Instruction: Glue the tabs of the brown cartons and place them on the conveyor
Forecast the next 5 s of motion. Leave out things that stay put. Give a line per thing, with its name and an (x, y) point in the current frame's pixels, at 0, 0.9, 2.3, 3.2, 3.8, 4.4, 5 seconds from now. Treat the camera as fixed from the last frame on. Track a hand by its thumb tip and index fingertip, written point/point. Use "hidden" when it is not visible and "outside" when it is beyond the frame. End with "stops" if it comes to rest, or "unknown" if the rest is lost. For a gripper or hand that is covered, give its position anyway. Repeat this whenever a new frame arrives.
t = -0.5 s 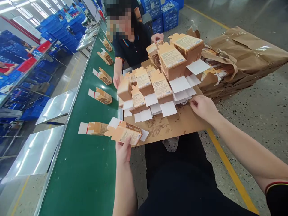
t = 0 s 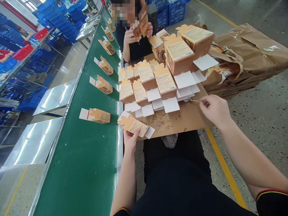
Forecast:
thin glue swab: (194, 101) (159, 131) (174, 127) (194, 104) (191, 98) (153, 134) (161, 128)
brown printed carton: (135, 125) (137, 126) (102, 82) stops
brown printed carton: hidden hidden (118, 83) (121, 104) (126, 128) (133, 125) (138, 127)
left hand: (139, 128)/(131, 122) (145, 130)/(132, 124) (98, 139)/(83, 147) unknown
right hand: (199, 103)/(198, 104) (164, 131)/(162, 136) (180, 127)/(179, 131) (200, 106)/(198, 109) (190, 95)/(193, 101) (158, 135)/(157, 140) (166, 128)/(164, 133)

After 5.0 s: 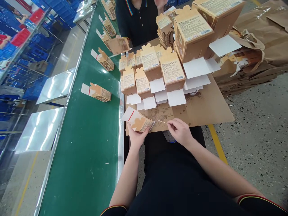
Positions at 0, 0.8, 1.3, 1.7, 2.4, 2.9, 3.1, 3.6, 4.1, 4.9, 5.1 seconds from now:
thin glue swab: (163, 122) (171, 128) (182, 121) (181, 122) (196, 92) (195, 106) (163, 131) (160, 126) (174, 126) (181, 122) (181, 121)
brown printed carton: (140, 122) (127, 126) (93, 69) stops
brown printed carton: hidden (118, 74) (118, 74) (118, 74) (99, 114) (133, 119) (136, 120) (136, 121) (144, 125) (96, 100) (96, 100)
left hand: (150, 127)/(136, 120) (140, 125)/(124, 124) (93, 137)/(76, 145) unknown
right hand: (168, 123)/(166, 127) (178, 129)/(177, 134) (188, 122)/(187, 127) (188, 123)/(187, 128) (197, 92)/(197, 96) (200, 109)/(198, 111) (170, 131)/(168, 136) (165, 127)/(163, 131) (180, 128)/(178, 131) (187, 123)/(186, 127) (188, 122)/(187, 126)

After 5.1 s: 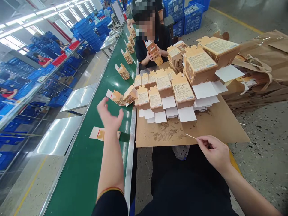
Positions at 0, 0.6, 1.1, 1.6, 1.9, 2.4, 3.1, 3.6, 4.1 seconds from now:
thin glue swab: (191, 136) (210, 132) (206, 109) (216, 118) (171, 142) (168, 139) (180, 142) (182, 137) (203, 134)
brown printed carton: (130, 94) (111, 95) (129, 141) (141, 133) (143, 132) (144, 133) (152, 136) (108, 140) (103, 132)
left hand: (120, 111)/(107, 99) (114, 99)/(100, 91) (117, 152)/(129, 129) (143, 136)/(138, 128) (146, 133)/(141, 128) (149, 136)/(141, 129) (161, 140)/(146, 134) (116, 137)/(102, 142) (119, 128)/(112, 125)
right hand: (199, 138)/(198, 143) (218, 135)/(215, 138) (206, 109)/(208, 112) (221, 122)/(218, 126) (179, 144)/(177, 149) (173, 141)/(172, 146) (187, 144)/(185, 148) (189, 139)/(188, 144) (210, 137)/(209, 141)

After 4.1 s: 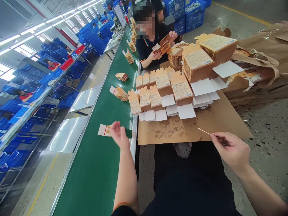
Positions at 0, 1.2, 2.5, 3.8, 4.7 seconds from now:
thin glue swab: (204, 131) (210, 106) (186, 137) (208, 131) (206, 106)
brown printed carton: (134, 102) (149, 131) (162, 134) (128, 89) (128, 89)
brown printed carton: hidden hidden hidden (126, 98) (144, 129)
left hand: (122, 127)/(115, 124) (150, 131)/(145, 125) (166, 136)/(150, 131) (132, 103)/(120, 101) (146, 136)/(144, 126)
right hand: (211, 134)/(210, 138) (213, 109)/(212, 112) (192, 139)/(190, 144) (217, 134)/(214, 137) (205, 104)/(208, 108)

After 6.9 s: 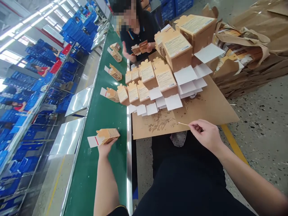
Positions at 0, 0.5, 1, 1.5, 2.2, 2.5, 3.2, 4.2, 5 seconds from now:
thin glue swab: (184, 124) (206, 118) (201, 97) (197, 93) (159, 133) (167, 129) (176, 132) (201, 95) (177, 124)
brown printed carton: (125, 104) (106, 83) stops
brown printed carton: (123, 94) (123, 94) (121, 95) (133, 123) (136, 123) (140, 127) (126, 135) (106, 108) (106, 108)
brown printed carton: (133, 93) (133, 93) (133, 93) (133, 93) (133, 93) (133, 93) (133, 93) (137, 107) (138, 122)
right hand: (190, 125)/(189, 129) (212, 121)/(211, 123) (208, 99)/(205, 101) (201, 94)/(199, 96) (162, 133)/(162, 137) (172, 130)/(171, 135) (183, 133)/(182, 137) (206, 97)/(204, 98) (183, 124)/(182, 127)

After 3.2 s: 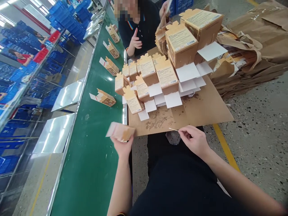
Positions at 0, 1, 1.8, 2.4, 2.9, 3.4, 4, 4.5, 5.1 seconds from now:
thin glue swab: (174, 130) (199, 94) (175, 122) (158, 126) (171, 129) (175, 125) (179, 120) (201, 102) (196, 94)
brown printed carton: (122, 132) (101, 102) stops
brown printed carton: (133, 101) (135, 104) (136, 119) (140, 121) (143, 124) (102, 135) (101, 125) stops
brown printed carton: hidden hidden hidden (116, 79) (116, 79) (116, 79) (116, 79) (96, 94) (134, 127)
left hand: (132, 133)/(117, 134) (134, 108)/(132, 106) (142, 124)/(135, 119) (147, 127)/(137, 120) (152, 130)/(139, 122) (114, 133)/(98, 136) (103, 79)/(88, 73) (108, 102)/(93, 93) (137, 131)/(132, 122)
right hand: (180, 131)/(179, 135) (204, 96)/(202, 97) (181, 122)/(179, 125) (163, 127)/(161, 131) (177, 130)/(176, 135) (182, 125)/(181, 131) (186, 122)/(185, 126) (207, 105)/(205, 107) (199, 94)/(197, 96)

